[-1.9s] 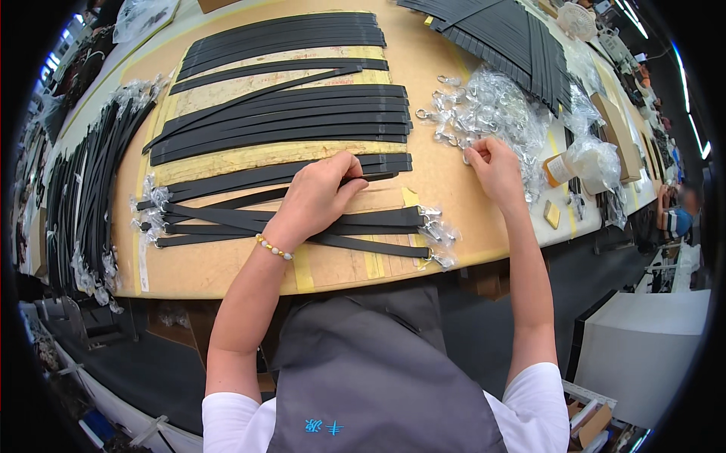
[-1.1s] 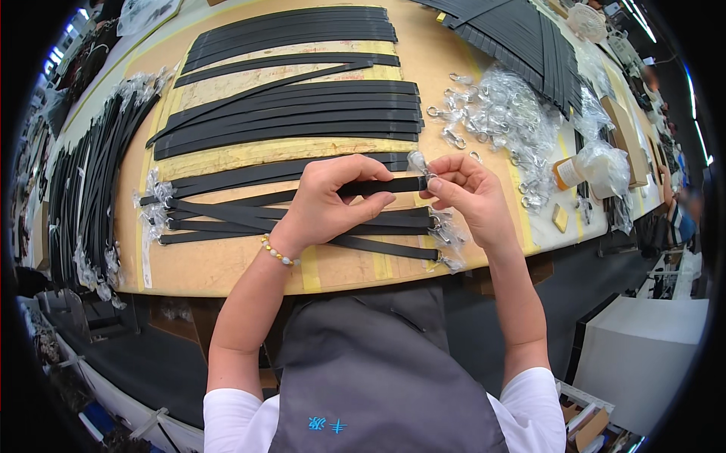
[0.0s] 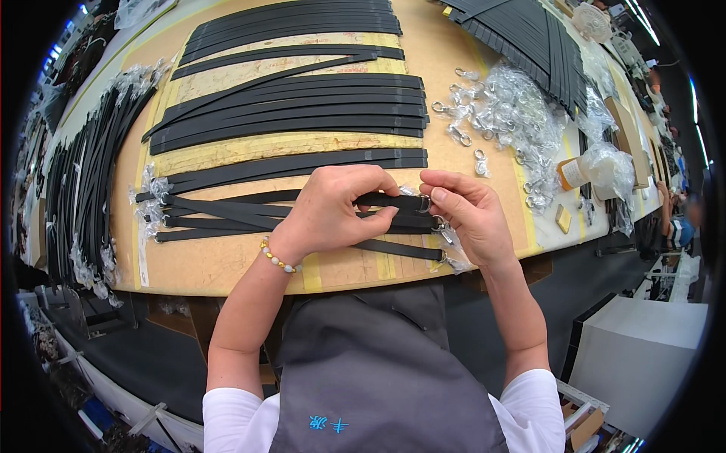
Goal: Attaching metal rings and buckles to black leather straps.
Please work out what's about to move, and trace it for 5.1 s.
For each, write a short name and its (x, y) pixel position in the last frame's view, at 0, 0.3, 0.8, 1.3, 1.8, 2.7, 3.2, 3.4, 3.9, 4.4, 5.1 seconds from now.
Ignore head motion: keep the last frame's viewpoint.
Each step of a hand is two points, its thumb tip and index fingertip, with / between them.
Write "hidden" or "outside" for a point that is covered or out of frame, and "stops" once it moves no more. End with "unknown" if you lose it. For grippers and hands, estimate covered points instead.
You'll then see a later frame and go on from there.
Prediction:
black leather strap: (284, 196) (284, 196) (283, 200) (281, 204) (280, 203) (287, 199) (287, 205) (286, 209) (285, 209) (281, 209) (246, 222)
metal swivel clasp: (417, 197) (416, 199) (414, 210) (410, 197) (446, 169) (411, 213) (412, 204) (413, 203) stops
left hand: (391, 207)/(392, 194) (391, 209)/(389, 196) (389, 209)/(388, 192) (390, 186)/(384, 166) (387, 187)/(384, 168) (393, 216)/(394, 203) (395, 221)/(397, 205) (392, 221)/(390, 198) (391, 218)/(390, 198) (390, 215)/(391, 199) (398, 223)/(393, 202)
right hand: (436, 193)/(423, 175) (436, 202)/(427, 175) (431, 210)/(432, 176) (424, 187)/(413, 168) (445, 170)/(439, 157) (422, 207)/(416, 194) (397, 210)/(399, 213) (400, 209)/(403, 215) (400, 208)/(404, 214) (397, 207)/(403, 211) (413, 207)/(422, 215)

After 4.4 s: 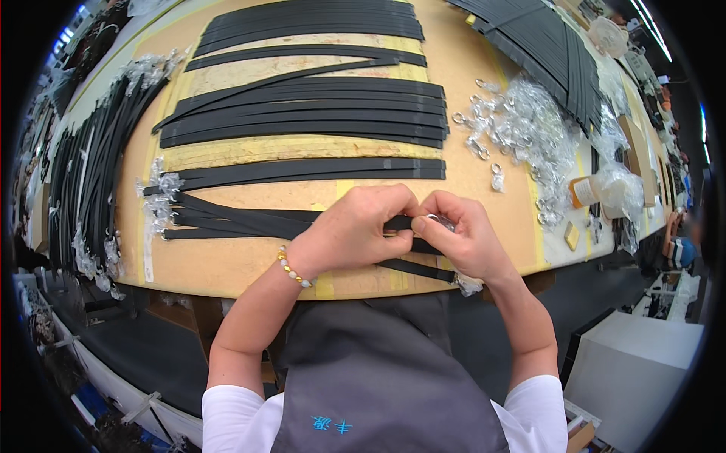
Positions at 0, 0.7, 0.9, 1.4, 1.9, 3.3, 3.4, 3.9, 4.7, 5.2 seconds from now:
black leather strap: (297, 216) (261, 227) (260, 228) (269, 225) (280, 224) (301, 220) (301, 220) hidden hidden hidden
black leather strap: (304, 178) (304, 178) (304, 178) (304, 178) (304, 178) (296, 196) (294, 195) (304, 193) (301, 200) (301, 201)
metal swivel clasp: (437, 221) (439, 220) (445, 222) (460, 229) (435, 228) (451, 228) (451, 228) hidden hidden hidden
metal swivel clasp: hidden hidden hidden hidden hidden (441, 170) (440, 171) (432, 197) stops
left hand: (408, 230)/(410, 214) (416, 238)/(412, 217) (419, 242)/(415, 219) (419, 240)/(417, 221) (408, 234)/(414, 224) (407, 180)/(404, 163) (407, 182)/(407, 163) (418, 203)/(422, 185) (413, 206)/(410, 185) (410, 207)/(409, 187)
right hand: (416, 222)/(421, 226) (431, 222)/(439, 230) (430, 219)/(442, 233) (434, 236)/(446, 219) (446, 258)/(451, 211) (447, 179)/(450, 167) (447, 179)/(451, 166) (447, 193)/(442, 184) (423, 195)/(423, 199) (420, 197)/(422, 201)

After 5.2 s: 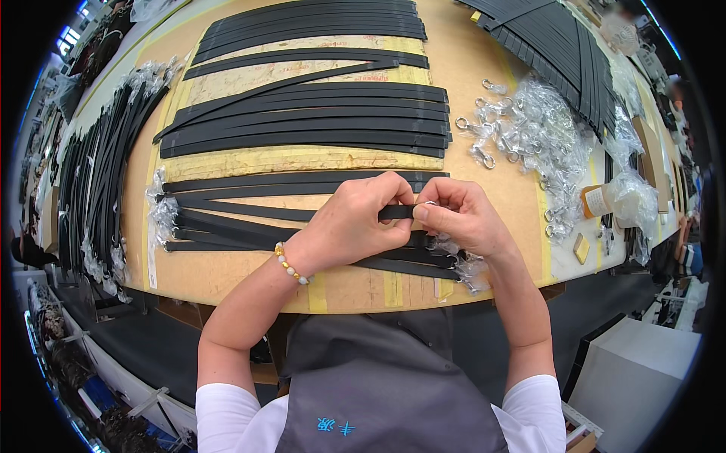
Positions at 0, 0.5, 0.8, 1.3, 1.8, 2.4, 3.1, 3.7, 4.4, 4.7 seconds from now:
metal swivel clasp: (430, 206) (429, 207) (436, 212) (448, 215) (465, 240) (465, 240) (465, 240) hidden hidden hidden
metal swivel clasp: (482, 156) (482, 156) (482, 156) (482, 156) (483, 150) (471, 169) (462, 191) (433, 209) (434, 228) (436, 216)
left hand: (405, 220)/(403, 199) (403, 220)/(402, 201) (408, 226)/(417, 201) (407, 223)/(420, 203) (408, 215)/(412, 208) (403, 199)/(396, 188) (407, 204)/(407, 185) (418, 215)/(418, 195) (413, 228)/(423, 215) (412, 225)/(418, 211)
right hand: (415, 210)/(418, 213) (415, 211)/(420, 215) (413, 213)/(416, 215) (419, 226)/(436, 229) (481, 150)/(485, 157) (469, 176)/(474, 161) (451, 207)/(474, 204) (437, 217)/(451, 185) (437, 227)/(431, 210) (418, 221)/(419, 216)

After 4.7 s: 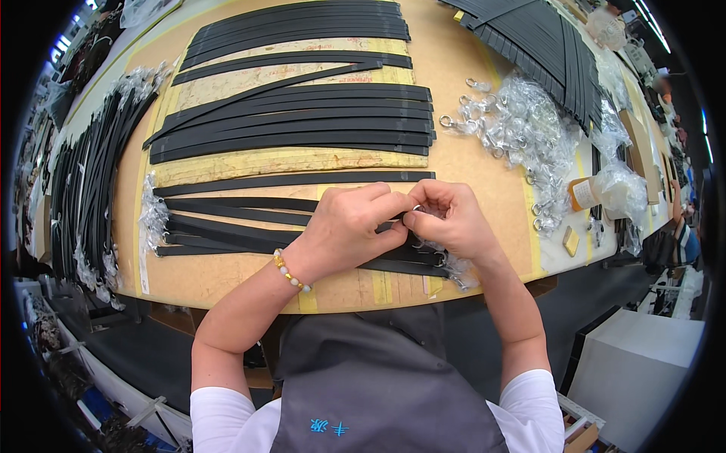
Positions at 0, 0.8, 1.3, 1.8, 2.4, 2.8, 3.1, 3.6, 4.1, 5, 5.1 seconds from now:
black leather strap: (293, 179) (293, 179) (293, 179) (293, 179) (293, 179) (302, 186) (302, 178) (302, 186) (306, 183) (303, 197) (301, 199)
metal swivel clasp: (422, 212) (419, 208) (418, 207) (426, 212) (445, 208) (460, 215) (460, 215) (460, 215) hidden hidden hidden
metal swivel clasp: hidden hidden hidden hidden (495, 148) (498, 142) (486, 147) (476, 157) (467, 157) (446, 219) (444, 226)
left hand: (399, 222)/(404, 208) (395, 223)/(395, 204) (397, 222)/(394, 203) (390, 225)/(410, 199) (389, 185)/(393, 171) (388, 189)/(383, 181) (386, 181)/(383, 169) (397, 188)/(399, 169) (394, 182)/(401, 165) (421, 213)/(429, 193) (422, 215)/(430, 197)
right hand: (405, 218)/(406, 214) (408, 213)/(412, 215) (406, 214)/(412, 215) (406, 216)/(416, 215) (415, 211)/(432, 222) (479, 144)/(488, 141) (482, 161)/(491, 151) (485, 152)/(457, 138) (477, 158)/(456, 136) (465, 202)/(451, 191) (460, 208)/(449, 195)

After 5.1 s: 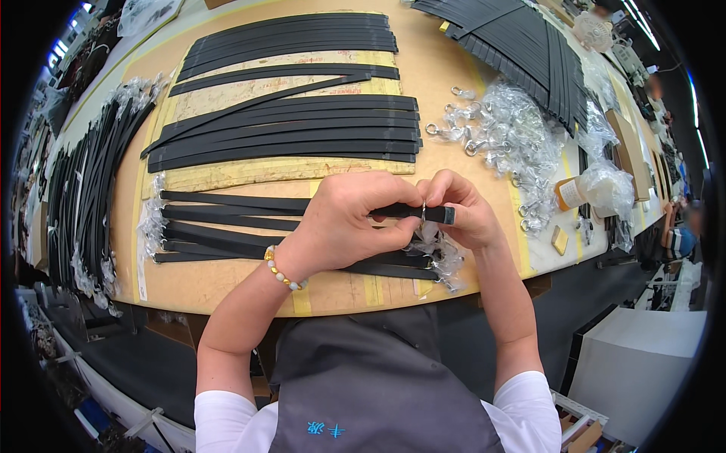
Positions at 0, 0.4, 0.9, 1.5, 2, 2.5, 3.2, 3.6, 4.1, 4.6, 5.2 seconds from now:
metal swivel clasp: (428, 225) (431, 221) (425, 209) (427, 200) (425, 200) (429, 205) (432, 208) (446, 207) hidden hidden hidden
bundle of black straps with clasps: (297, 245) (297, 245) (297, 245) (297, 245) (297, 245) (297, 245) (297, 245) (297, 245) (263, 247) (255, 252) (36, 167)
left hand: (409, 217)/(415, 201) (401, 217)/(409, 206) (393, 216)/(398, 204) (400, 218)/(398, 199) (401, 217)/(397, 199) (400, 218)/(402, 199) (396, 222)/(411, 198) (344, 206)/(334, 181) (295, 258)/(286, 228) (215, 255)/(213, 238) (60, 248)/(47, 239)
right hand: (445, 210)/(434, 198) (429, 209)/(420, 196) (405, 213)/(405, 203) (414, 202)/(412, 207) (413, 204)/(413, 208) (404, 206)/(409, 213) (407, 206)/(414, 218) (413, 213)/(426, 188) (393, 248)/(396, 220) (411, 242)/(414, 224) unknown

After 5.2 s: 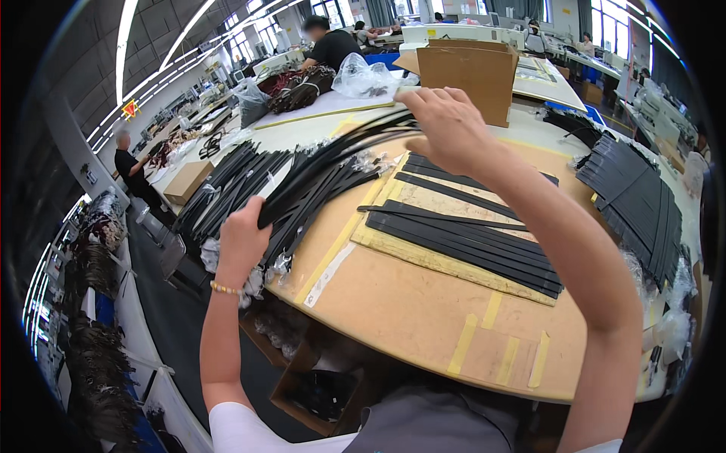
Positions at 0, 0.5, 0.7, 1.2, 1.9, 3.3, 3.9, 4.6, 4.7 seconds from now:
bundle of black straps with clasps: (323, 159) (310, 193) stops
yellow board with black straps: (467, 213) (467, 213) (467, 213) (467, 213) (467, 218) (470, 237) (479, 276) (476, 268) (476, 268)
left hand: (269, 221)/(262, 203) (295, 235)/(279, 228) (313, 231)/(294, 212) (448, 241)/(445, 212) (469, 209)/(467, 194) (458, 231)/(458, 212) (465, 280)/(461, 255) (459, 324)/(469, 287) (462, 313)/(471, 277)
right hand: (407, 128)/(403, 95) (472, 353)/(469, 331) (501, 346)/(503, 332) (519, 319)/(519, 309) (521, 318)/(522, 306) (540, 269)/(536, 271) (559, 308)/(548, 297) (574, 282)/(577, 277) (578, 284)/(581, 281)

